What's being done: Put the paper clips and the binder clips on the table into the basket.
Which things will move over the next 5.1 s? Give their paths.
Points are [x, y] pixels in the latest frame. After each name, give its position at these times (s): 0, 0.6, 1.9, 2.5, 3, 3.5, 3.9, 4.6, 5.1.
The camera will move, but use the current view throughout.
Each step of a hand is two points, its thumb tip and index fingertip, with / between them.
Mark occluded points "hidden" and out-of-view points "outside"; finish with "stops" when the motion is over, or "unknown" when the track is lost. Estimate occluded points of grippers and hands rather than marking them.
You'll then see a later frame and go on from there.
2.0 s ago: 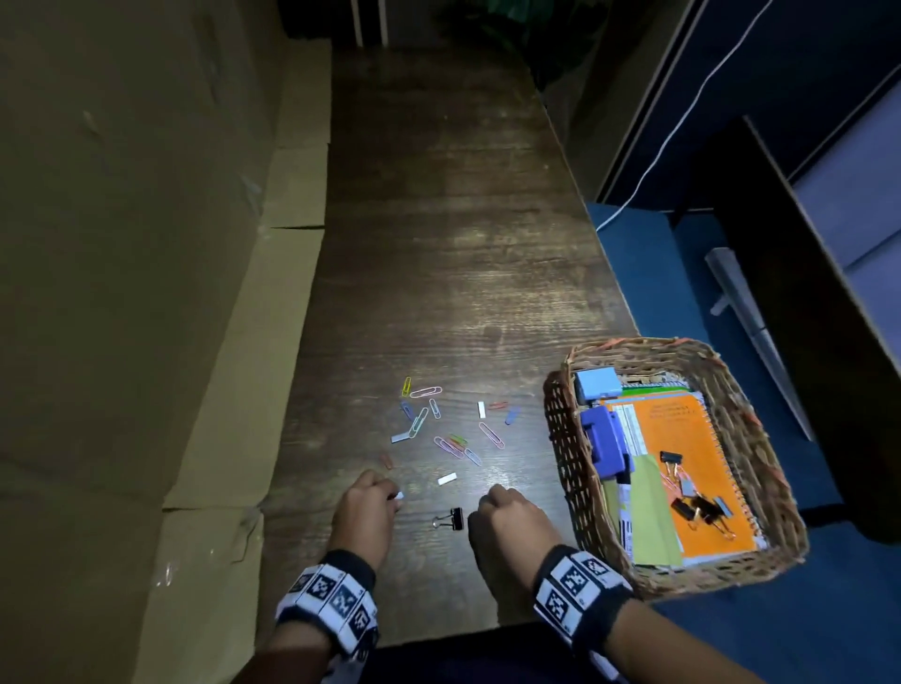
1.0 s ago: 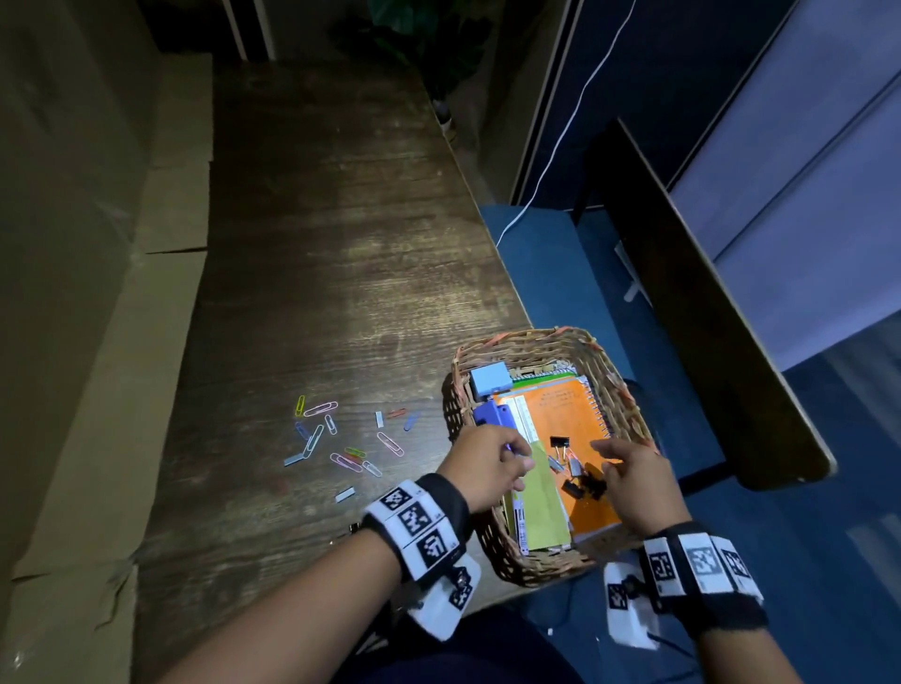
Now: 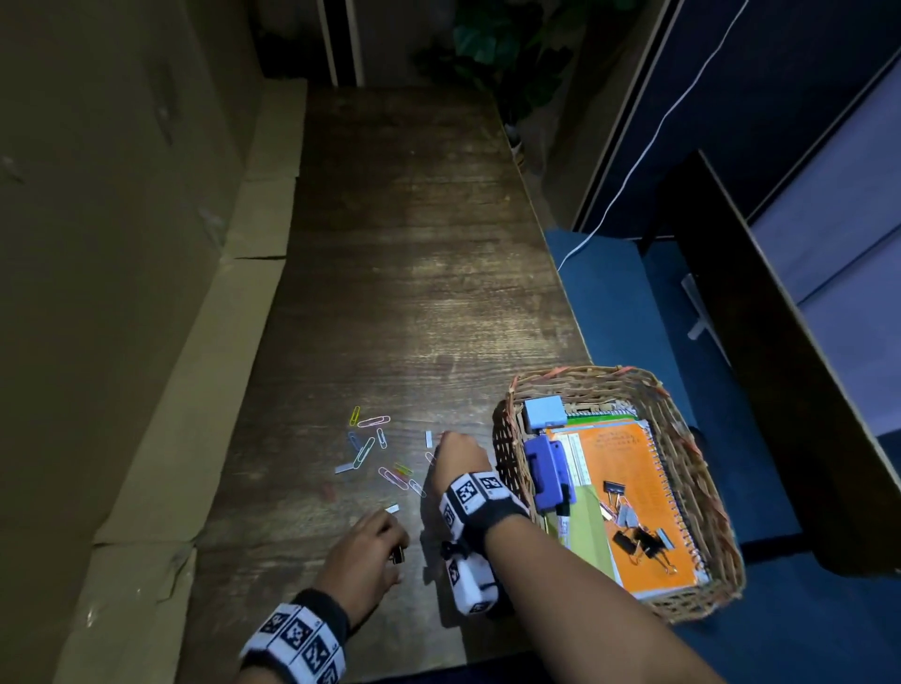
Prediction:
black binder clip: [397, 553] [384, 550] hidden hidden hidden [627, 495] hidden hidden hidden
blue paper clip: [458, 446] [458, 446] [458, 446] [518, 460] [583, 475] hidden hidden hidden hidden
strip of staples: [428, 439] [428, 439] [428, 439] [428, 439] [428, 439] [428, 439] [428, 439] [446, 439] [461, 439]
left hand: [406, 572]/[410, 544] [382, 573]/[391, 559] [397, 524]/[406, 501] [381, 528]/[392, 520] [419, 510]/[445, 517] [611, 477]/[621, 491] [538, 462]/[539, 443] [351, 475]/[343, 472] [327, 483]/[332, 475]
right hand: [449, 462]/[444, 456] [468, 472]/[459, 455] [494, 464]/[483, 447] [462, 461]/[457, 454] [580, 482]/[578, 492] [665, 499]/[655, 484] [633, 460]/[625, 449] [430, 444]/[428, 430] [458, 457]/[452, 441]

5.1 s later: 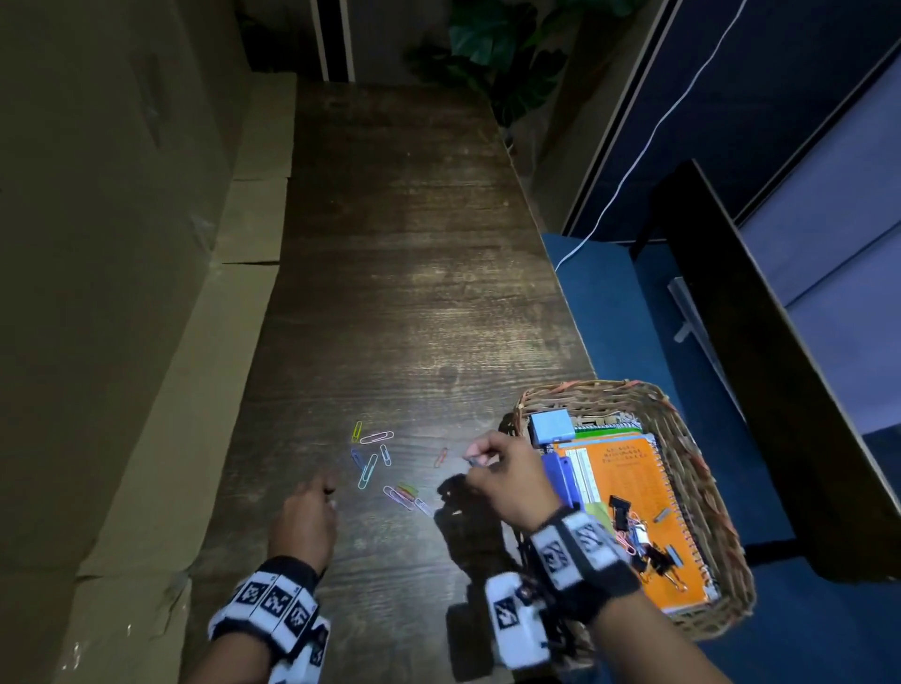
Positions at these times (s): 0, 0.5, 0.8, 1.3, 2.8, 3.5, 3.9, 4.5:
red paper clip: [339, 518] [339, 518] [339, 518] hidden [453, 521] hidden hidden hidden
left hand: [330, 505]/[335, 496] [500, 507]/[513, 508] [654, 533]/[658, 520] [377, 505]/[368, 495] [451, 523]/[467, 526] [570, 483]/[586, 463] [375, 479]/[364, 472] [361, 489]/[365, 486]
right hand: [470, 478]/[465, 463] [643, 543]/[647, 535] [666, 531]/[666, 519] [537, 495]/[525, 477] [568, 488]/[559, 480] [683, 506]/[666, 495] [460, 503]/[447, 484] [437, 507]/[430, 504]

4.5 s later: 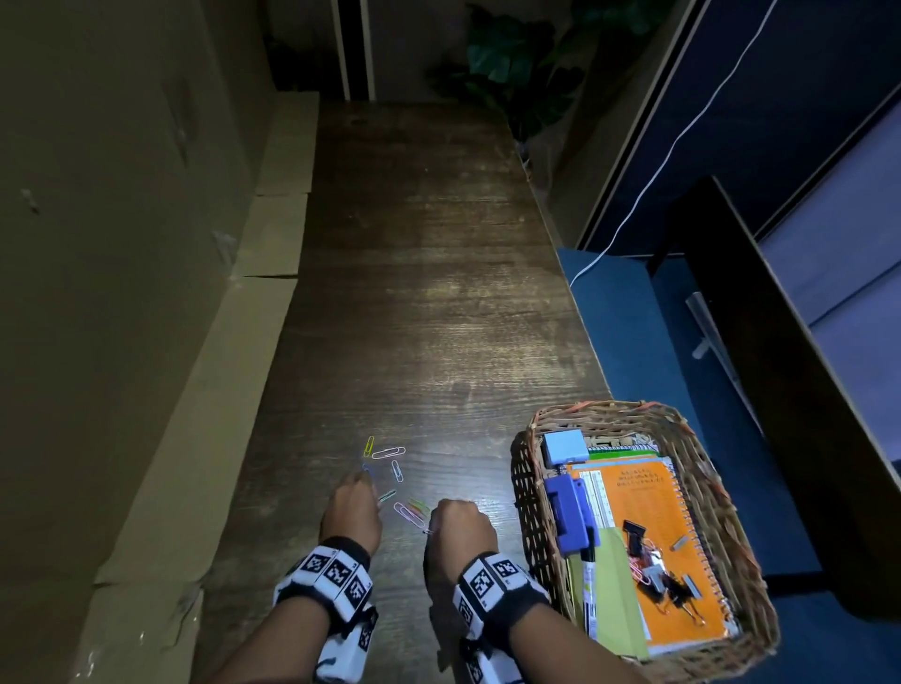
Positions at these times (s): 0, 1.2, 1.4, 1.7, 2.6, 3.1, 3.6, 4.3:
dark blue paper clip: [370, 475] [370, 475] [370, 475] hidden hidden [626, 526] [648, 519] [648, 519]
left hand: [372, 505]/[376, 502] [648, 585]/[675, 575] [562, 503]/[581, 489] [375, 474]/[373, 467] [377, 486]/[390, 491] [628, 522]/[643, 528] [617, 521]/[649, 496] [388, 559]/[418, 543]
right hand: [447, 526]/[440, 523] [694, 520]/[703, 506] [624, 509]/[624, 492] [438, 509]/[436, 497] [511, 515]/[492, 499] [746, 574]/[717, 553] [729, 552]/[710, 535] [424, 490]/[424, 482]

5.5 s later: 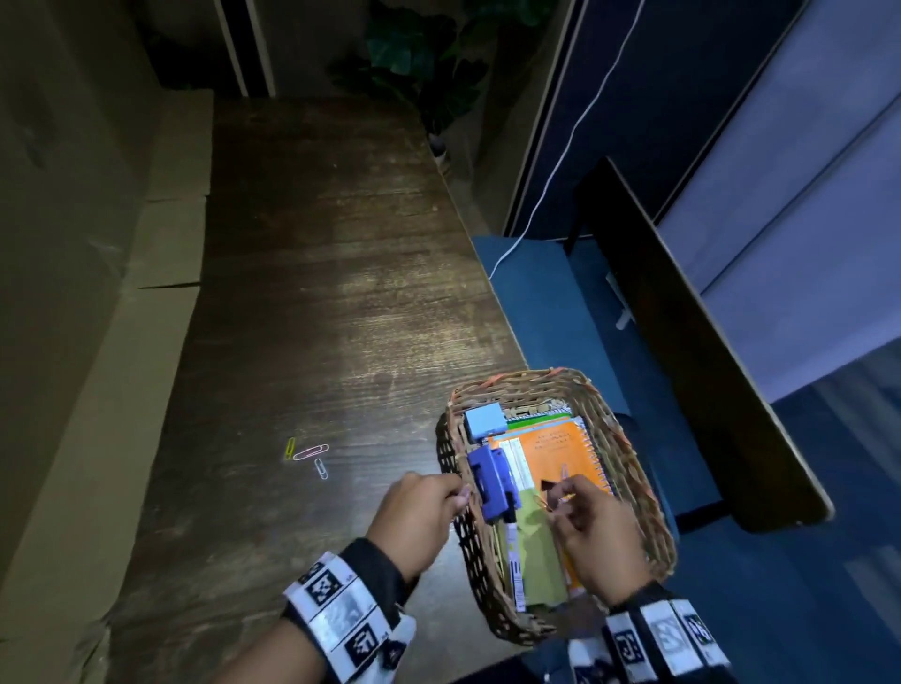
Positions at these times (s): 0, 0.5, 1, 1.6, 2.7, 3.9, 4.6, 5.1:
large pale pink paper clip: [311, 451] [311, 451] [311, 451] [311, 451] [311, 451] [315, 471] [488, 507] hidden
left hand: [460, 496]/[454, 508] [531, 498]/[553, 506] [301, 443]/[299, 432] [266, 468]/[279, 463] [543, 500]/[553, 504] [294, 484]/[313, 462] [486, 508]/[491, 516] [538, 510]/[534, 496]
right hand: [557, 523]/[549, 511] [627, 530]/[616, 511] [422, 473]/[408, 460] [320, 473]/[328, 467] [629, 515]/[611, 507] [569, 528]/[560, 516] [594, 517]/[581, 506] [600, 501]/[587, 492]

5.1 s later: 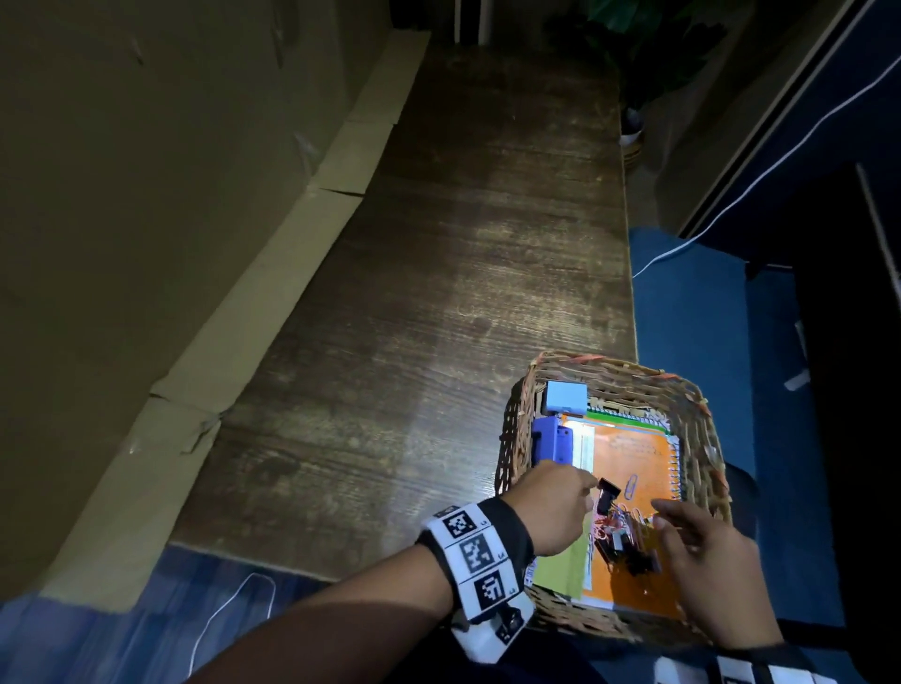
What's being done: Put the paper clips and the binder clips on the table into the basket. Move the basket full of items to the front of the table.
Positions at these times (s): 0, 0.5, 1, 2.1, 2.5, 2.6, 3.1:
wicker basket: [617, 501] [617, 501] [614, 499] [601, 257] [585, 205] [581, 209] [580, 221]
dark blue paper clip: [631, 487] [631, 487] [631, 486] [620, 261] [601, 210] [597, 212] [597, 224]
left hand: [581, 495]/[584, 484] [524, 511]/[480, 449] [541, 514]/[526, 478] [517, 284]/[528, 262] [521, 208]/[526, 202] [519, 210]/[523, 208] [524, 224]/[529, 222]
right hand: [659, 524]/[647, 508] [665, 550]/[719, 478] [683, 587]/[701, 544] [691, 271]/[673, 281] [661, 212]/[646, 233] [658, 202]/[646, 228] [644, 208]/[638, 242]

